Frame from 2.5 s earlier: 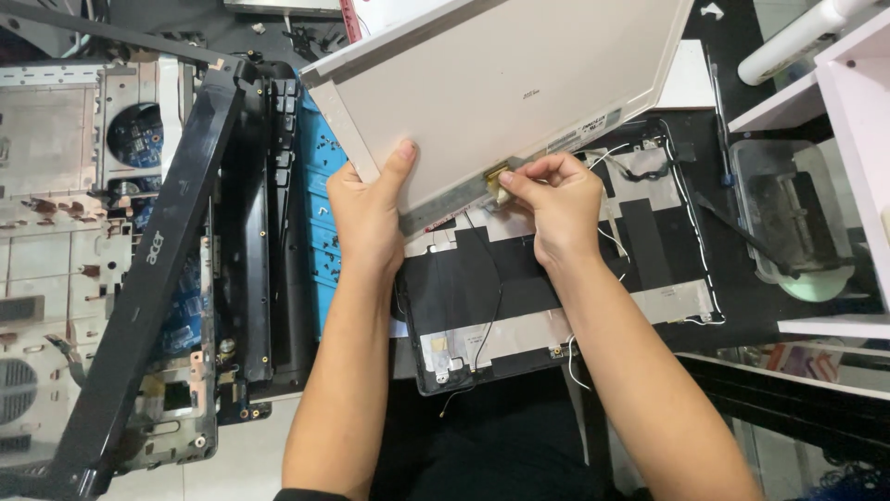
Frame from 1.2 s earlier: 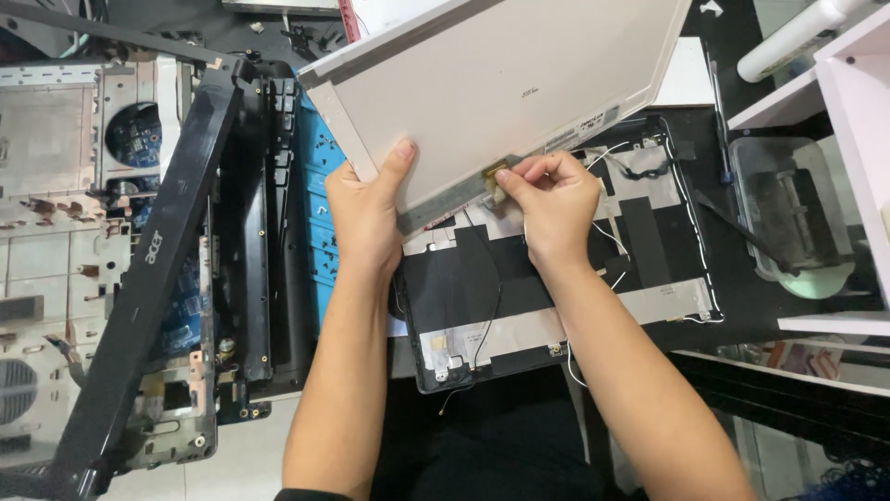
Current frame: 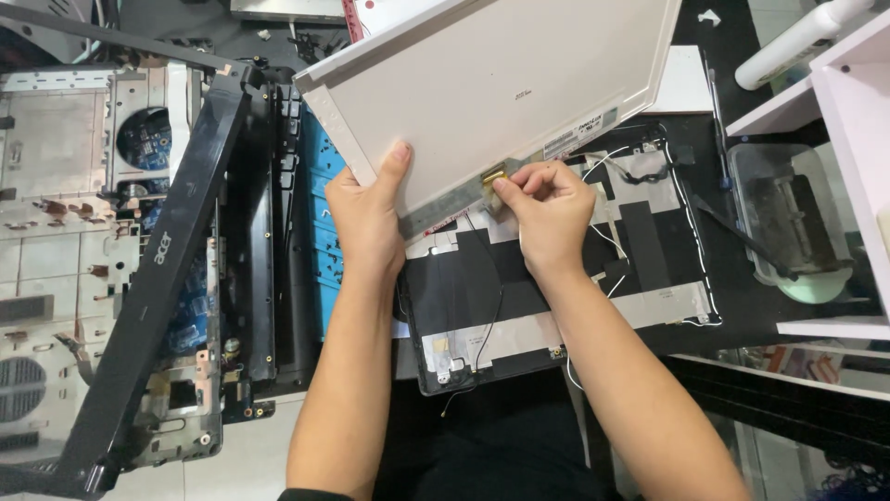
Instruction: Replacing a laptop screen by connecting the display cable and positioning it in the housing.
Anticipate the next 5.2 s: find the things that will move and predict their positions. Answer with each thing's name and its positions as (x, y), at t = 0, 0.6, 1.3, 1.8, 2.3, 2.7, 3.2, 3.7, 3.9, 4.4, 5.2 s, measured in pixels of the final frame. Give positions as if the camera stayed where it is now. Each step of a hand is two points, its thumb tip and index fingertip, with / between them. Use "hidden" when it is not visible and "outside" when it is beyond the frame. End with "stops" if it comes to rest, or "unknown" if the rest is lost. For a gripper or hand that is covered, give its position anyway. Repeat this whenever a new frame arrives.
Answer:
right hand: (501, 181)/(526, 194) (502, 181)/(530, 186) (494, 172)/(516, 179) (493, 175)/(499, 182) stops

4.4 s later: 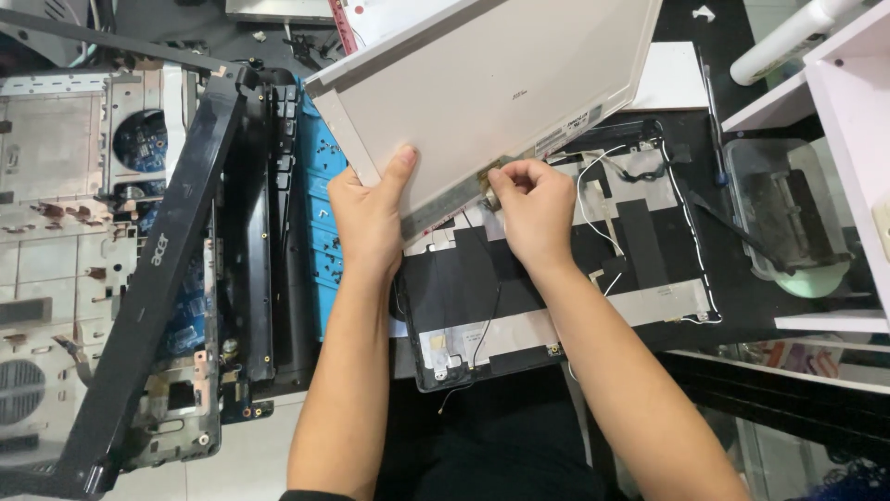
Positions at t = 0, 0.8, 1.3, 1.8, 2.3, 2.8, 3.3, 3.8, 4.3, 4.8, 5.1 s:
laptop LCD panel: (487, 96) (490, 97) (496, 99) (486, 97) (476, 111) (466, 149) (442, 184) stops

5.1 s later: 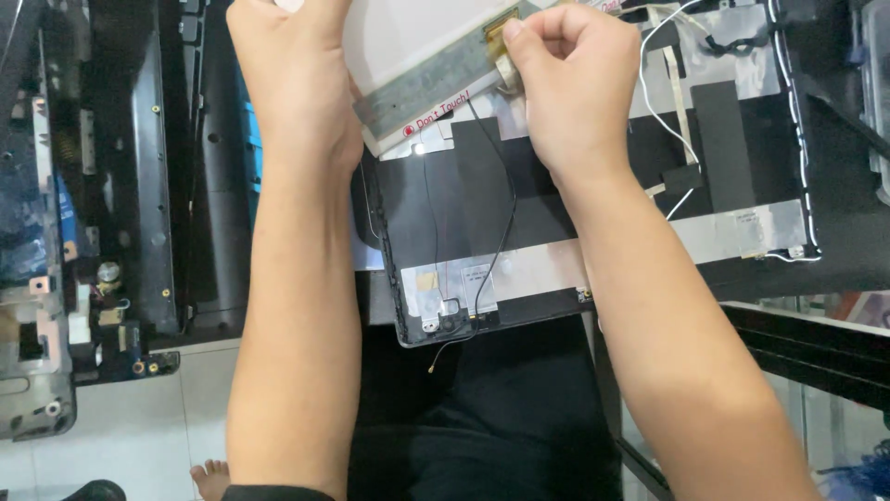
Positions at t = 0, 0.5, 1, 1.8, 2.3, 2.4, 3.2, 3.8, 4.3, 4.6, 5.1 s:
laptop LCD panel: (424, 35) (424, 34) (429, 28) (437, 21) (439, 15) (443, 14) (452, 25) (450, 8) outside stops
right hand: (508, 23)/(512, 42) (511, 27)/(514, 42) (510, 25)/(514, 45) (505, 28)/(508, 48) (497, 56)/(524, 30) (496, 61)/(511, 39) (516, 79)/(512, 45) (515, 78)/(508, 63) (504, 69)/(506, 51) stops

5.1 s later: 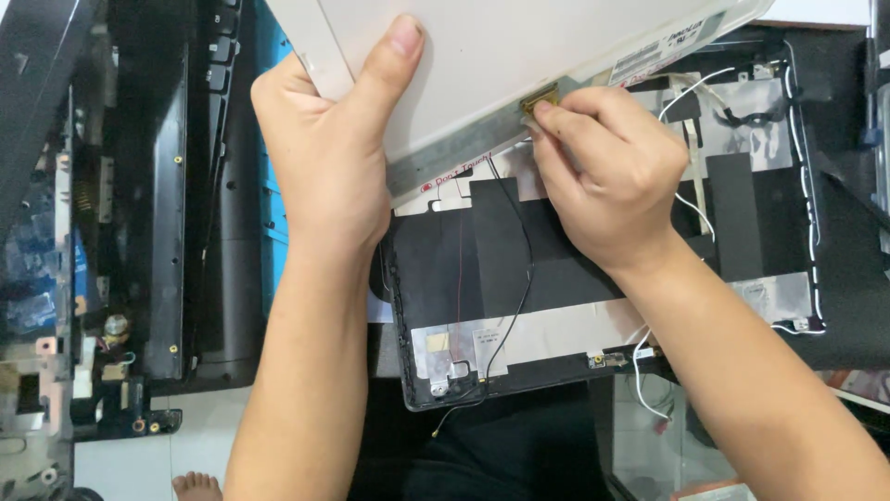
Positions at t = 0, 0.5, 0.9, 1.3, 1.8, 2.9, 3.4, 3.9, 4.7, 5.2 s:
laptop LCD panel: (494, 49) (492, 47) (492, 46) (497, 45) (505, 45) (502, 46) (505, 44) stops
left hand: (407, 36)/(415, 34) (401, 36)/(410, 29) (407, 37)/(415, 29) (415, 35)/(426, 36) (431, 44)/(430, 44) (422, 37)/(421, 47) (426, 51)/(425, 46) (437, 62)/(433, 49) (437, 74)/(429, 57) (429, 67)/(421, 53)
right hand: (541, 124)/(545, 111) (535, 121)/(544, 114) (536, 115)/(548, 109) (543, 117)/(548, 111) (541, 121)/(547, 114) (547, 125)/(544, 116) (545, 121)/(544, 113) (543, 119)/(549, 115) (534, 115)/(543, 109) (563, 109)/(559, 90)

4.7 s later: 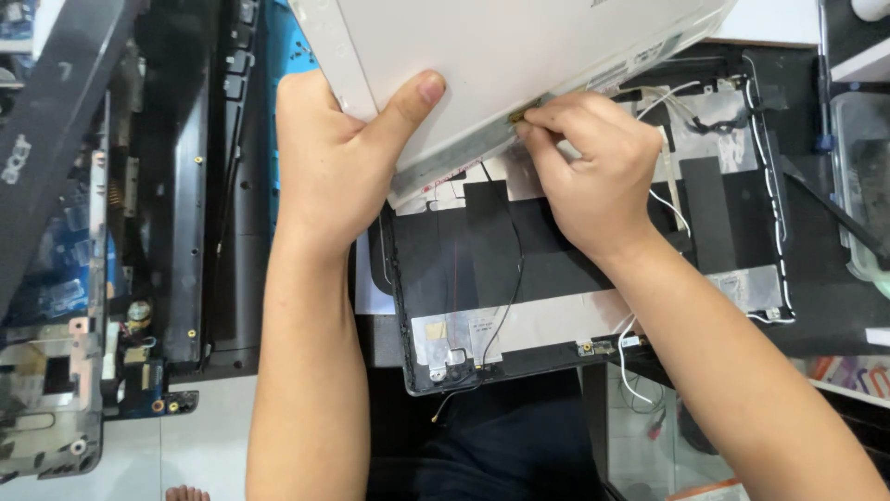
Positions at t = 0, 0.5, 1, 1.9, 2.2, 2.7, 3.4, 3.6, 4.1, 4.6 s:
laptop LCD panel: (501, 50) (503, 49) (506, 49) (507, 51) (510, 49) (500, 39) (498, 41) (501, 41) (517, 33) (640, 29)
display cable with gold connector: (521, 124) (528, 141) (537, 147) (543, 168) (548, 169) (540, 210) (531, 284) (532, 286) (737, 462) (737, 462)
left hand: (439, 79)/(432, 65) (432, 73)/(425, 62) (432, 74)/(426, 63) (418, 66)/(415, 55) (419, 62)/(416, 51) (397, 56)/(394, 45) (390, 57)/(387, 43) (392, 57)/(389, 42) (399, 65)/(402, 46) (453, 109)/(450, 90)
right hand: (527, 121)/(535, 115) (554, 117)/(550, 100) (532, 113)/(549, 115) (530, 104)/(544, 107) (531, 97)/(545, 102) (516, 140)/(529, 100) (541, 106)/(545, 96) (532, 134)/(542, 99) (595, 28)/(619, 34) outside

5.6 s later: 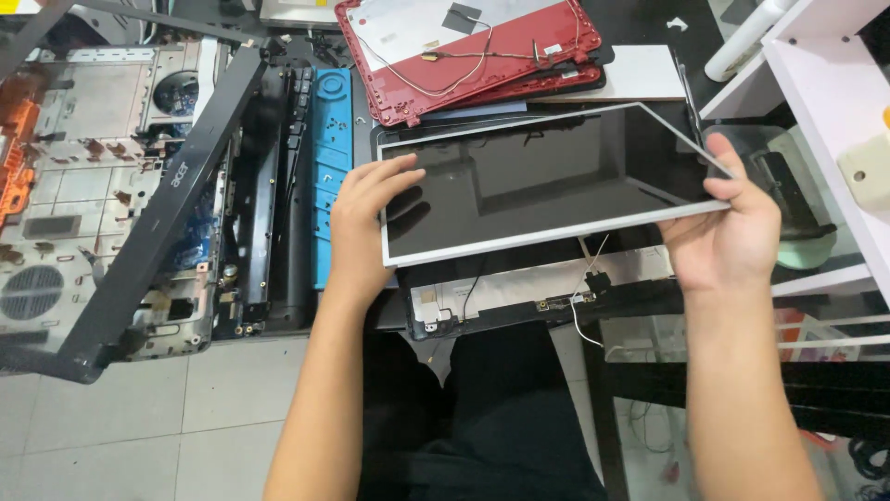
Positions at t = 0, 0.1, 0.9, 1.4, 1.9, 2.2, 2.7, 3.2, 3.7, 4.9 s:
laptop LCD panel: (545, 181) (544, 189) (549, 194) (556, 201) (560, 234) (560, 248) (553, 253) (547, 259) (540, 240) (540, 221)
thin black antenna wire: (474, 283) (474, 283) (474, 283) (420, 219) (363, 153) (360, 125) (360, 189) (379, 202) (386, 206) (457, 212)
left hand: (425, 214)/(421, 174) (420, 222)/(411, 178) (447, 317)/(423, 306) (413, 267)/(406, 264) (330, 152)/(331, 157) (295, 106)/(308, 111) (315, 227)/(310, 201) (329, 246)/(326, 221) (327, 247)/(330, 224) (380, 243)/(381, 216)
right hand: (720, 181)/(710, 136) (712, 200)/(707, 149) (725, 226)/(703, 189) (733, 236)/(711, 200) (728, 273)/(714, 224) (720, 285)/(712, 229) (706, 286)/(704, 232) (691, 267)/(698, 231) (689, 241)/(684, 211) (661, 216)/(692, 207)

